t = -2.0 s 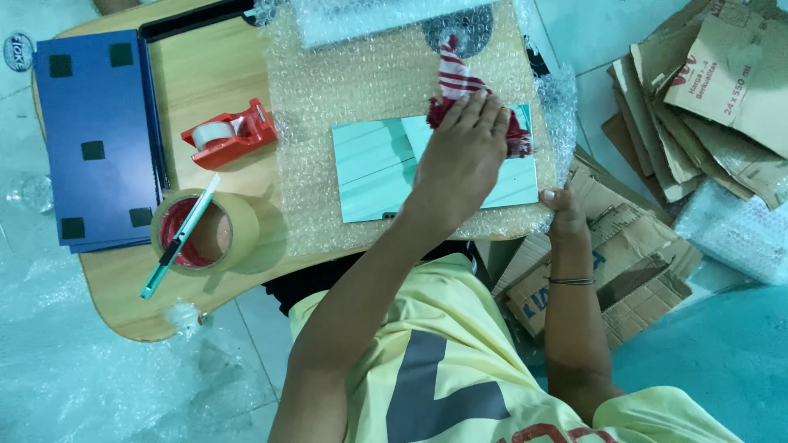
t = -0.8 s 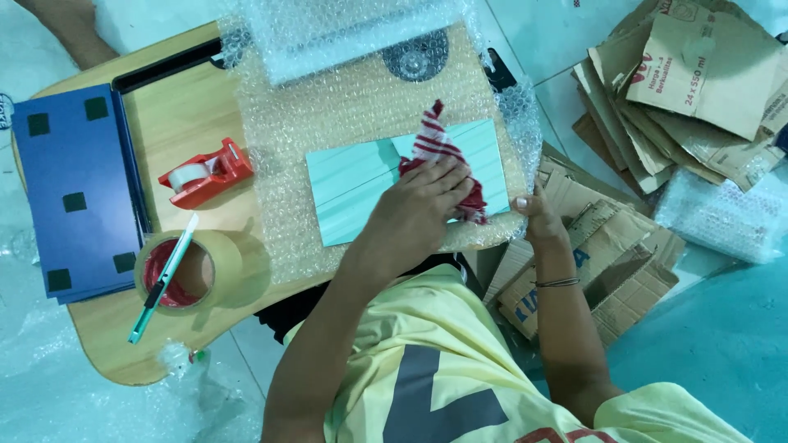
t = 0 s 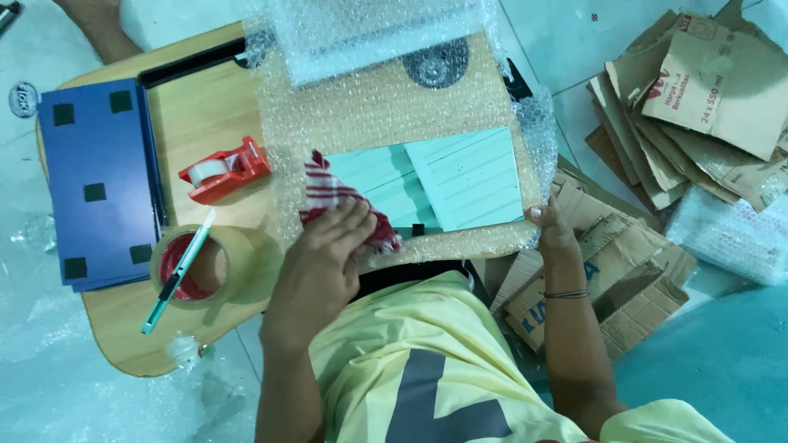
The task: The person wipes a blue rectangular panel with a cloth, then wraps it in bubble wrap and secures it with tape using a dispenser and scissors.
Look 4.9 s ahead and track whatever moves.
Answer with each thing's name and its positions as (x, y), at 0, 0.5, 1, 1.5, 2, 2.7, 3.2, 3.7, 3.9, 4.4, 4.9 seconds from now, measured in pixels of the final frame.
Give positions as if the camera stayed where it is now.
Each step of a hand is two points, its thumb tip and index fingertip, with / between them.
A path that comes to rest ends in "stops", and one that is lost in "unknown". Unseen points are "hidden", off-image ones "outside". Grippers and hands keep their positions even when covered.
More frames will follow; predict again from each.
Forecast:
red and white striped cloth: (342, 203) (405, 269) (161, 110) (181, 74) stops
blue-backed mirror panel: (421, 187) (421, 187) (421, 187) (421, 187) (421, 187) (428, 185) (420, 177) (428, 122) (446, 92) (453, 183) (425, 196)
left hand: (365, 249)/(377, 217) (398, 319)/(423, 291) (168, 133)/(180, 96) (194, 127)/(196, 92) (394, 265)/(381, 223) (370, 245)/(373, 145) (368, 248)/(359, 133) (327, 133)/(349, 74) (328, 63)/(396, 108) (383, 184)/(413, 226) (413, 289)/(387, 136)
right hand: (529, 210)/(513, 173) (535, 208)/(521, 167) (530, 210)/(524, 171) (565, 207)/(570, 150) (488, 256)/(500, 178) (504, 227)/(456, 138) (499, 231)/(449, 120) (533, 182)/(522, 29) (642, 100)/(540, 24) (580, 204)/(432, 132) (507, 254)/(430, 118)

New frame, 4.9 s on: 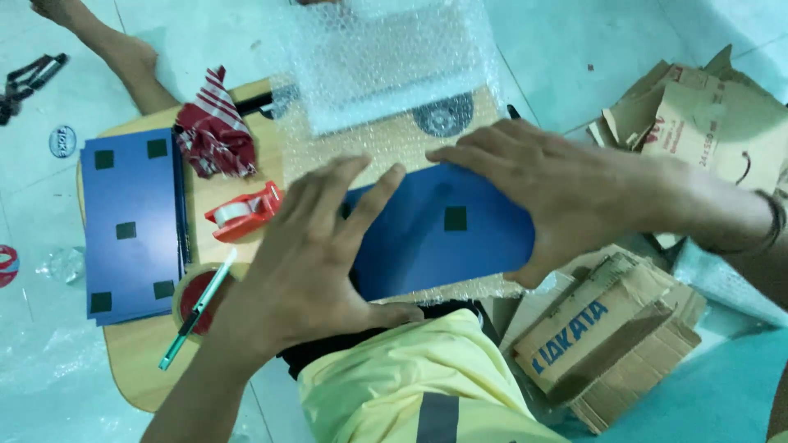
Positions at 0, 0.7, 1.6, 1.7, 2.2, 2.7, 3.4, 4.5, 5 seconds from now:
blue-backed mirror panel: (433, 226) (440, 225) (439, 224) (439, 227) (439, 223) (438, 223) (434, 224) (413, 214) (413, 214)
bubble wrap sheet: (412, 172) (412, 172) (412, 172) (412, 172) (412, 172) (412, 172) (412, 172) (383, 168) (382, 168)
left hand: (422, 316)/(398, 170) (389, 285)/(399, 180) (385, 280)/(402, 189) (387, 279)/(401, 189) (386, 281)/(397, 187) (389, 282)/(397, 183) (385, 280)/(391, 196) (368, 260)/(372, 259) (367, 270)/(347, 248)
right hand: (514, 283)/(437, 155) (520, 273)/(481, 153) (506, 271)/(483, 169) (505, 271)/(482, 172) (507, 276)/(483, 172) (507, 276)/(482, 171) (527, 272)/(496, 171) (459, 262)/(461, 251) (458, 260)/(462, 250)

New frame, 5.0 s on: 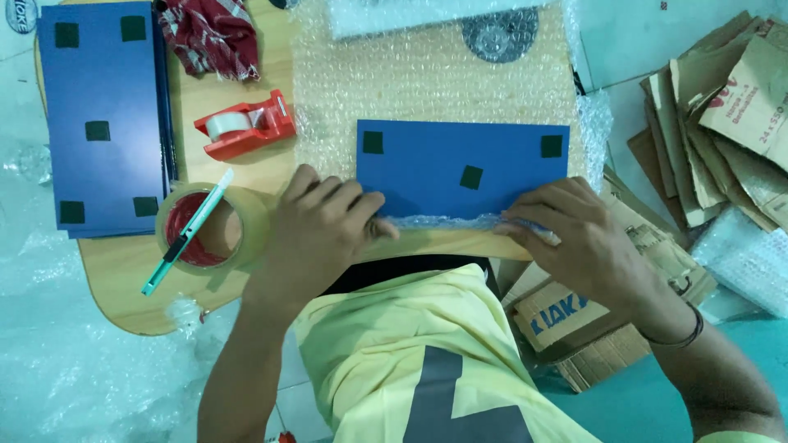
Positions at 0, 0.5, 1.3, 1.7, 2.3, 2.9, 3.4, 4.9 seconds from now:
left hand: (399, 225)/(378, 196) (343, 206)/(347, 200) (381, 221)/(385, 210) (409, 223)/(416, 209) (386, 205)/(389, 199) (398, 216)/(368, 202) stops
right hand: (501, 227)/(506, 216) (510, 220)/(509, 199) (523, 212)/(501, 210) (512, 216)/(497, 206) (416, 243)/(436, 202) (543, 230)/(533, 214) (589, 248)/(577, 229) (556, 218)/(567, 202)

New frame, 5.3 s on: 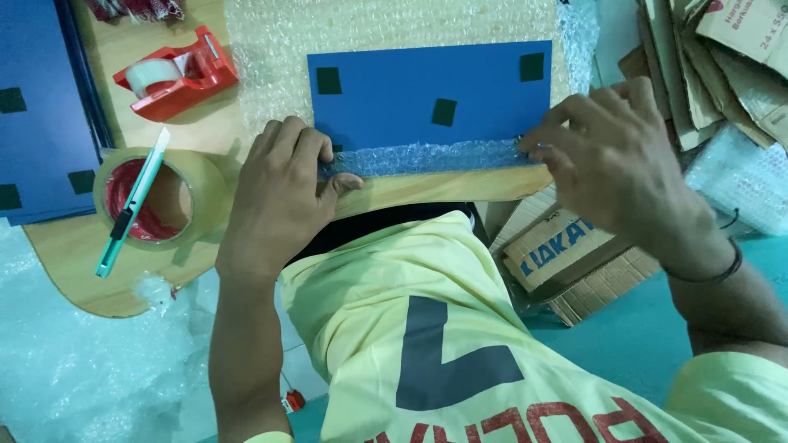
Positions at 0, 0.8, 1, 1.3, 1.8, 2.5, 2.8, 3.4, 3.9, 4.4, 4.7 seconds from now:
bubble wrap sheet: (396, 44) (400, 44) (394, 41) (396, 41) (403, 36) (403, 43) (396, 42) (383, 43) (378, 43) stops
red tape dispenser: (176, 75) (176, 75) (176, 75) (176, 75) (184, 78) (367, 158) (373, 156) stops
left hand: (357, 177)/(325, 161) (347, 171)/(327, 155) (360, 189)/(352, 180) (361, 200)/(366, 181) (201, 99)/(143, 44) (370, 194)/(356, 122) (378, 194)/(357, 116) (380, 193)/(364, 124) (382, 195)/(360, 114) (371, 189)/(355, 116) (367, 192)/(350, 117)
right hand: (547, 145)/(532, 143) (403, 208)/(423, 156) (403, 209)/(419, 150) (413, 205)/(418, 148) (408, 207)/(425, 147) (418, 208)/(444, 147) (445, 189)/(447, 154) (408, 177)/(410, 150) (447, 174)/(449, 173) (438, 161)/(458, 171) (442, 164)/(449, 169)

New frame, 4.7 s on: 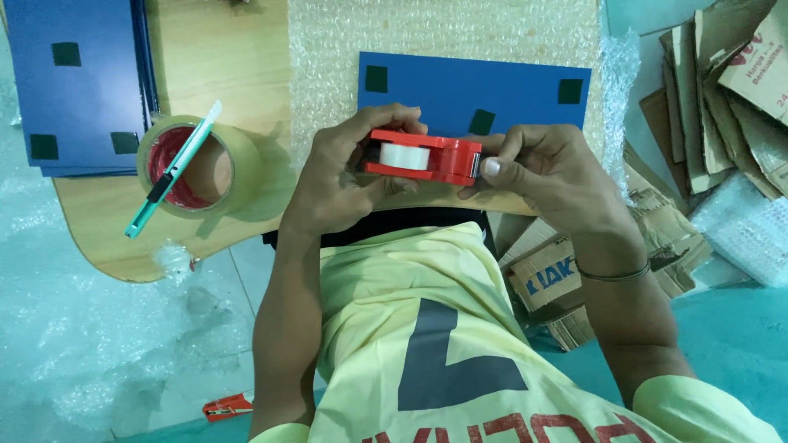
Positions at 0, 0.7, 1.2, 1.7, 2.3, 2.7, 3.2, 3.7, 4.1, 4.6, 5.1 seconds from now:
red tape dispenser: (422, 158) (424, 159) (424, 162) (424, 161) (422, 155) (422, 156) (420, 154) (295, 83) (186, 9) (194, 15) (217, 40)
piece of clear tape: hidden hidden hidden hidden hidden hidden hidden (481, 137) (464, 131) (463, 126) (458, 137)
left hand: (412, 190)/(414, 116) (414, 191)/(415, 116) (410, 196)/(418, 120) (409, 194)/(413, 102) (419, 194)/(392, 77) (417, 193)/(390, 76) (418, 194)/(396, 83) (316, 126)/(268, 26) (201, 42)/outside (194, 52)/outside (464, 141)/(435, 101)
right hand: (491, 171)/(496, 178) (494, 169)/(504, 176) (483, 177)/(488, 176) (483, 169)/(490, 166) (474, 159)/(485, 159) (474, 161)/(483, 162) (474, 160)/(484, 157) (491, 156)/(481, 151) (474, 152)/(469, 144) (473, 147)/(462, 127) (465, 156)/(477, 65)

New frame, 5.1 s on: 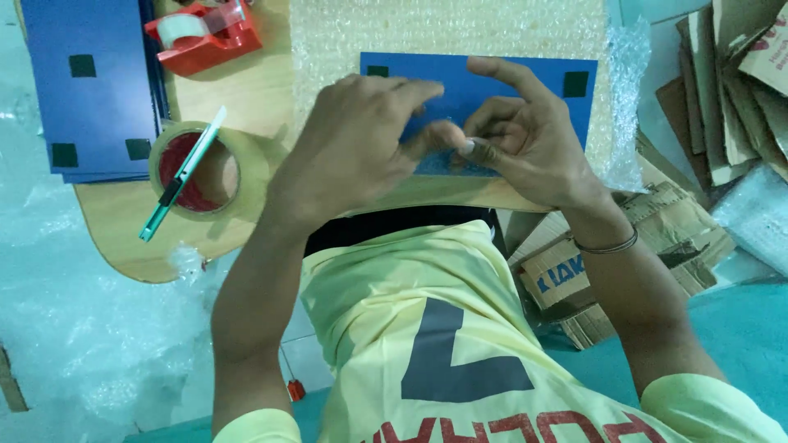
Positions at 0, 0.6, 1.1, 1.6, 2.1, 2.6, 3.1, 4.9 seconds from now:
bubble wrap sheet: (449, 49) (461, 49) (457, 50) (456, 50) (457, 49) (455, 51) (454, 50) (431, 46)
red tape dispenser: (204, 34) (204, 34) (204, 34) (204, 34) (204, 34) (204, 34) (204, 34) (282, 87)
piece of clear tape: (453, 133) (393, 148) (395, 149) (393, 144) (395, 140) (395, 137) (400, 137) hidden
left hand: (457, 138)/(429, 98) (387, 153)/(376, 137) (382, 158)/(375, 148) (379, 151)/(381, 130) (387, 153)/(381, 119) (384, 133)/(380, 116) (396, 141)/(385, 111) (301, 143)/(267, 63)
right hand: (462, 152)/(472, 60) (458, 160)/(464, 100) (456, 162)/(462, 103) (455, 162)/(461, 105) (456, 164)/(460, 102) (455, 165)/(460, 103) (456, 163)/(461, 102) (576, 183)/(552, 188)

